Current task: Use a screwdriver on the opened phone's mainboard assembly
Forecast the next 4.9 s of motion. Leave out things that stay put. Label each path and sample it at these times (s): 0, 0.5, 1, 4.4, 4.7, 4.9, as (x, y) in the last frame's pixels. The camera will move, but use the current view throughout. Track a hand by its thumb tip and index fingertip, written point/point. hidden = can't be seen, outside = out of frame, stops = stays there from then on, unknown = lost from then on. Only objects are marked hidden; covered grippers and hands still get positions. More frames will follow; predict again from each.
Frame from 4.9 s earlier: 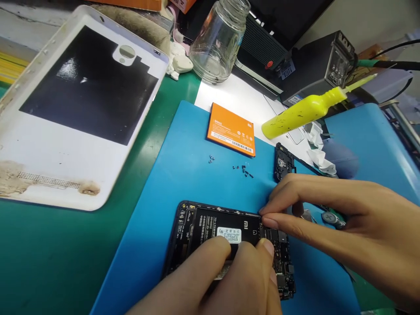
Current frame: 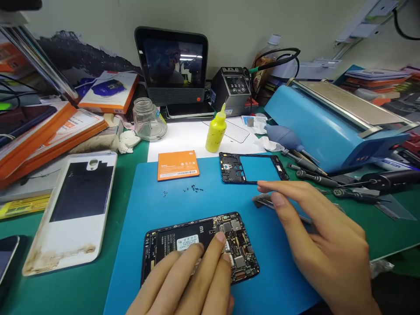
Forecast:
right hand: (273, 195)/(257, 188) (283, 200)/(268, 194) (291, 231)/(281, 254) (242, 268)/(212, 255) (168, 246)/(130, 251) (167, 248)/(133, 255)

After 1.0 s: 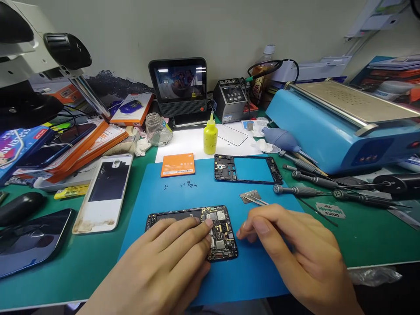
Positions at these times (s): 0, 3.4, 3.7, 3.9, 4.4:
left hand: (208, 257)/(213, 245) (215, 262)/(214, 231) (234, 262)/(216, 214) (228, 253)/(223, 217) (210, 286)/(209, 239)
right hand: (252, 213)/(247, 233) (212, 240)/(188, 227) (155, 213)/(132, 216) (155, 216)/(134, 220) (236, 187)/(227, 178)

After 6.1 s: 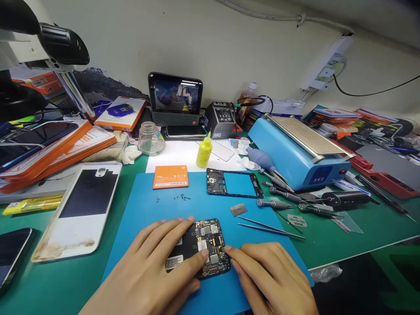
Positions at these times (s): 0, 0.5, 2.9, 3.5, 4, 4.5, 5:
gray precision screwdriver: (276, 204) (276, 204) (276, 204) (276, 204) (276, 204) (301, 200) (252, 196)
left hand: (192, 274)/(201, 248) (207, 286)/(208, 246) unknown
right hand: (242, 259)/(227, 251) (249, 268)/(225, 248) unknown

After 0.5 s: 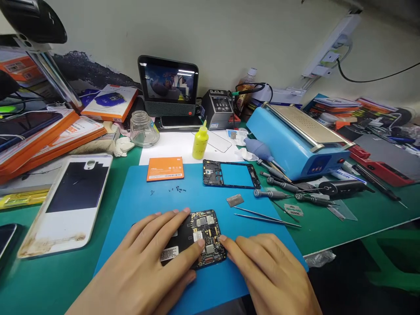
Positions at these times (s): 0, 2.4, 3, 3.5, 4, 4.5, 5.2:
gray precision screwdriver: (272, 194) (272, 194) (272, 194) (272, 194) (301, 190) (250, 187) (169, 183)

